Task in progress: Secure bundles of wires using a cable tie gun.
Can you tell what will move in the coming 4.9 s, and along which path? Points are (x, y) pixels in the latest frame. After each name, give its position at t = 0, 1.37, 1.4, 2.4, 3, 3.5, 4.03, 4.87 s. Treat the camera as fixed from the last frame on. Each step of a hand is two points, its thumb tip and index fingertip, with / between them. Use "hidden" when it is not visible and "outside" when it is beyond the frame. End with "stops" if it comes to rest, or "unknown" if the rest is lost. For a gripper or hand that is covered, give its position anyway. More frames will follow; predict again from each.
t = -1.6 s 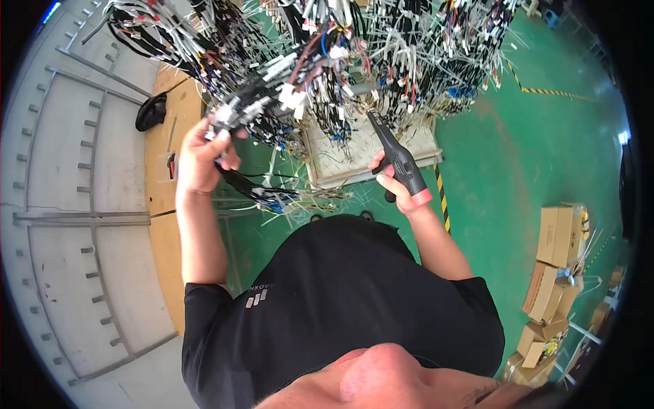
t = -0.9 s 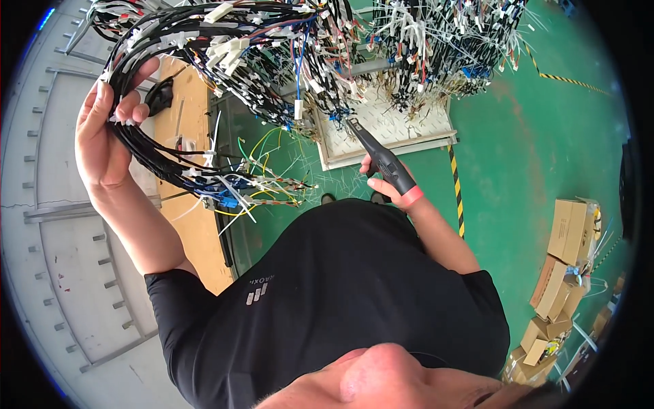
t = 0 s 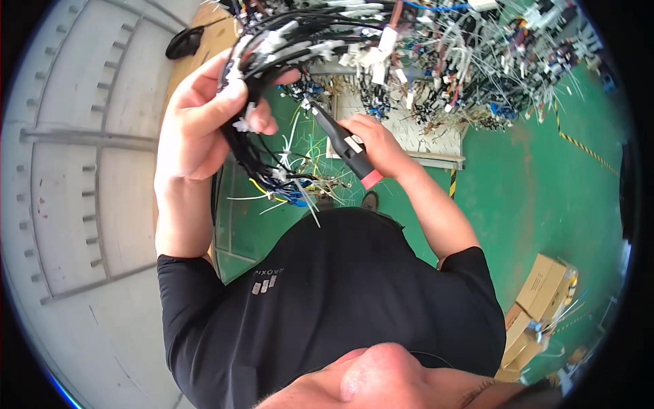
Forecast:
black cable tie gun with red cap: (349, 149) (254, 249) (256, 250) (370, 262) (310, 215) (345, 217) (291, 173) (356, 249)
black wire harness bundle with blue and white connectors: (245, 97) (243, 216) (245, 214) (318, 198) (304, 229) (315, 199) (295, 217) (294, 203)
left hand: (242, 79)/(263, 42) (210, 257)/(243, 205) (219, 257)/(247, 210) (301, 246)/(302, 238) (314, 249)/(313, 246) (294, 236)/(310, 237) (304, 243)/(314, 243) (276, 241)/(291, 246)
right hand: (349, 147)/(340, 127) (244, 244)/(234, 224) (246, 241)/(236, 223) (351, 277)/(345, 245) (311, 250)/(288, 220) (334, 244)/(324, 215) (290, 209)/(271, 186) (348, 272)/(337, 242)

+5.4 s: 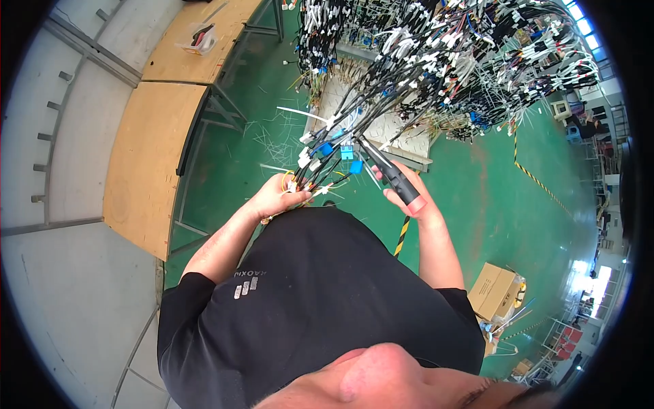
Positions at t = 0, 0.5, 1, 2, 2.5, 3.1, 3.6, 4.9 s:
black cable tie gun with red cap: (394, 179) (393, 173) (396, 177) (390, 182) (384, 202) (358, 204) (405, 176) (394, 175)
black wire harness bundle with blue and white connectors: (332, 143) (344, 147) (345, 148) (323, 130) (324, 131) (335, 117) (329, 118) (320, 118)
left hand: (309, 194)/(307, 196) (308, 198)/(317, 184) (303, 197)/(318, 182) (298, 171)/(299, 169) (301, 182)/(301, 168) (319, 174)/(306, 144) (299, 164)/(296, 164) (282, 157)/(284, 170)
right hand: (386, 195)/(378, 170) (383, 188)/(376, 172) (375, 185)/(379, 180) (406, 178)/(403, 159) (394, 199)/(389, 179) (361, 201)/(354, 178) (392, 191)/(386, 166) (381, 190)/(369, 162)

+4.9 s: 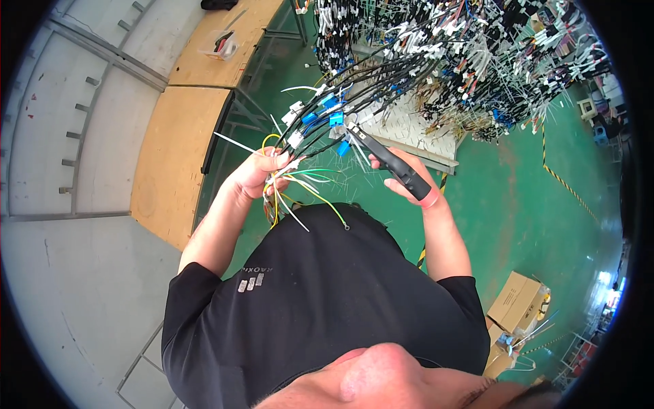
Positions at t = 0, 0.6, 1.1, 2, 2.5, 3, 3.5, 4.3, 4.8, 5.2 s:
black cable tie gun with red cap: (400, 170) (392, 162) (404, 168) (397, 177) (392, 182) (386, 192) (404, 172) (397, 176) (390, 175) (387, 187)
black wire harness bundle with blue and white connectors: (323, 113) (323, 112) (324, 112) (331, 116) (333, 120) (328, 116) (332, 114) (334, 122) stops
left hand: (286, 152)/(290, 164) (283, 155)/(294, 166) (306, 166)/(297, 173) (311, 171)/(296, 173) (314, 177)/(299, 175) (300, 157)/(297, 168) (288, 156)/(292, 167) (301, 169)/(300, 181) (311, 182)/(301, 191) (297, 173)/(295, 169)
right hand: (387, 185)/(374, 157) (376, 170)/(365, 148) (383, 193)/(368, 158) (373, 196)/(368, 166) (371, 191)/(374, 185) (388, 189)/(389, 169) (384, 190)/(378, 165) (375, 194)/(367, 163) (365, 186)/(372, 176) (377, 187)/(382, 166)

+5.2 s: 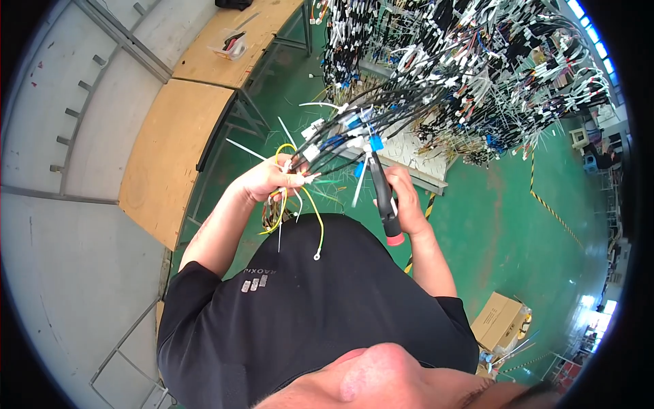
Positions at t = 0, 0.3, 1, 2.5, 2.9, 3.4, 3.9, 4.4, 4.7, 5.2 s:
black cable tie gun with red cap: (386, 200) (397, 191) (396, 136) (414, 154) (399, 167) (383, 187) (376, 180) (373, 180) (379, 182) (388, 192)
black wire harness bundle with blue and white connectors: (346, 131) (340, 121) (337, 100) (344, 119) (346, 121) (344, 112) (335, 97) (341, 95) (348, 103) (339, 101)
left hand: (305, 179)/(301, 175) (290, 167)/(292, 166) (265, 141)/(288, 131) (303, 170)/(299, 180) (304, 175)/(299, 189) (297, 154)/(296, 173) (259, 117)/(280, 165) (260, 121)/(285, 170) (278, 135)/(296, 181) (294, 144)/(300, 168)
right hand: (377, 199)/(384, 180) (381, 191)/(388, 170) (373, 145)/(368, 122) (400, 174)/(392, 153) (380, 184)/(373, 157) (375, 183)/(378, 164) (353, 183)/(361, 157) (348, 185)/(357, 158) (353, 188)/(359, 162) (372, 192)/(385, 170)

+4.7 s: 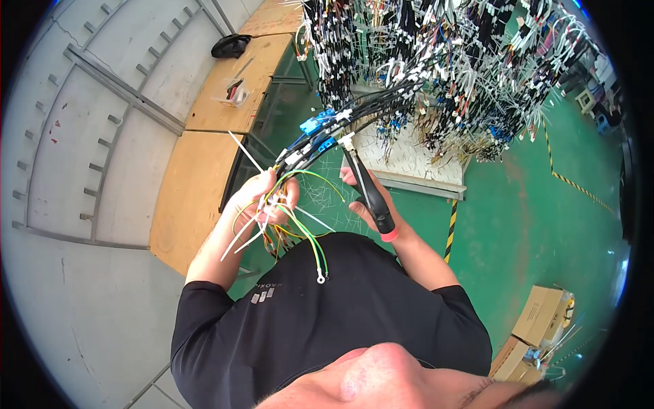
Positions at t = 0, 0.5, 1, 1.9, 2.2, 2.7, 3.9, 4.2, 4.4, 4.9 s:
black cable tie gun with red cap: (372, 196) (385, 205) (403, 193) (364, 217) (395, 206) (407, 171) (365, 120) (360, 126) (393, 149) (385, 175)
black wire harness bundle with blue and white connectors: (322, 130) (315, 129) (336, 146) (355, 151) (356, 159) (372, 160) (354, 155) (353, 152) (332, 141) (318, 134)
left hand: (266, 169)/(291, 206) (281, 174)/(295, 194) (308, 193)/(301, 186) (349, 195)/(345, 192) (342, 217)/(341, 197) (345, 207)/(350, 192) (333, 180)/(332, 167) (331, 177)/(331, 165) (316, 165)/(314, 157) (294, 171)/(299, 150)
right hand: (347, 206)/(349, 181) (371, 207)/(379, 184) (412, 201)/(413, 186) (375, 206)/(363, 193) (383, 203)/(383, 183) (389, 194)/(388, 166) (368, 134)/(373, 139) (369, 144)/(371, 144) (388, 171)/(379, 156) (370, 190)/(373, 184)

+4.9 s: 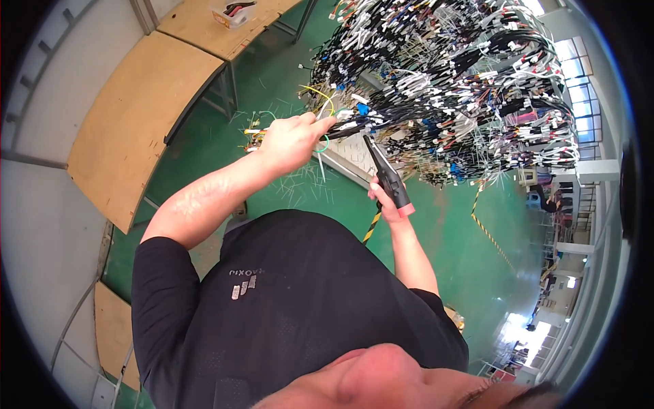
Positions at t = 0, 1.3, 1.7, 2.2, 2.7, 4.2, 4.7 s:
black cable tie gun with red cap: (389, 179) (391, 175) (410, 150) (385, 161) (382, 198) (359, 228) (361, 234)
black wire harness bundle with blue and white connectors: (361, 117) (387, 149) (366, 130) (351, 121) (360, 134) (383, 147) (392, 152)
left hand: (312, 139)/(330, 121) (324, 198)/(330, 144) (302, 197)/(309, 153) (279, 166)/(283, 161) (291, 189)/(292, 179) (321, 173)/(321, 185) (332, 179)/(331, 190)
right hand: (370, 187)/(372, 181) (373, 199)/(367, 172) (386, 172)/(379, 141) (362, 184)/(358, 153) (354, 213)/(353, 187) (350, 241)/(344, 216) (345, 235)/(349, 221)

